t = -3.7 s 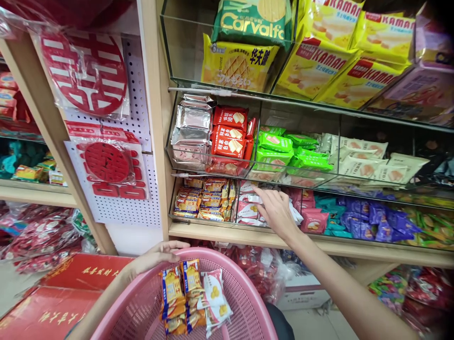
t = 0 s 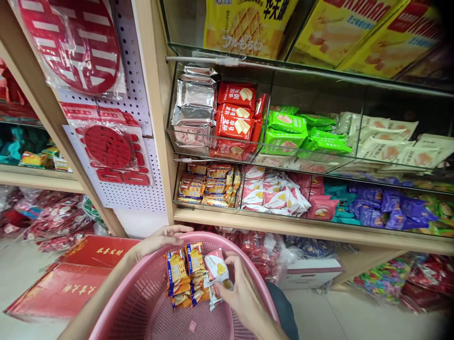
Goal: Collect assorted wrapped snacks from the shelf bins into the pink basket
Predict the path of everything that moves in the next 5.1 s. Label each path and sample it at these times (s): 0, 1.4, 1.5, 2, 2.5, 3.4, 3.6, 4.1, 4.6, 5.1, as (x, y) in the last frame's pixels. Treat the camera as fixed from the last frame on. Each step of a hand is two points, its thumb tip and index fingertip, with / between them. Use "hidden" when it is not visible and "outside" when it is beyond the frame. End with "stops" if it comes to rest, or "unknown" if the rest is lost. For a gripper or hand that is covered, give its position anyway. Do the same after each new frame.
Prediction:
pink plastic basket: (187, 300) (193, 285) (192, 283) (191, 285) (191, 287) (185, 301) (184, 302) (185, 301) (186, 300) (188, 296)
white and pink snack packet: hidden hidden hidden (255, 173) (258, 176) (220, 254) (218, 258) (218, 261) (219, 263) (217, 259)
right hand: (223, 285)/(224, 266) (264, 180)/(266, 173) (258, 176)/(263, 171) (256, 175)/(263, 171) (259, 180)/(258, 176) (221, 255)/(226, 244) (218, 259)/(224, 247) (223, 274)/(222, 253) (220, 279)/(218, 252) (217, 275)/(218, 248)

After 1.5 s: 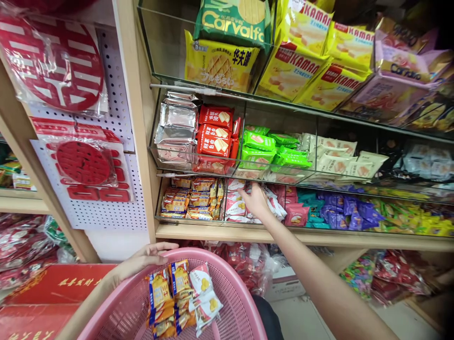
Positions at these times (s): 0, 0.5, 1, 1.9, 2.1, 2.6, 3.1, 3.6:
pink plastic basket: (175, 308) (174, 310) (174, 312) (167, 330) (167, 331) (167, 330) (168, 329) (171, 324)
white and pink snack packet: hidden (238, 186) (240, 189) (206, 271) (203, 275) (204, 279) (205, 281) (202, 277)
right hand: (241, 189)/(246, 184) (239, 188)/(245, 183) (241, 193)/(241, 189) (206, 272)/(212, 259) (203, 277)/(209, 263) (208, 293)/(207, 270) (206, 299)/(204, 270) (203, 295)/(203, 265)

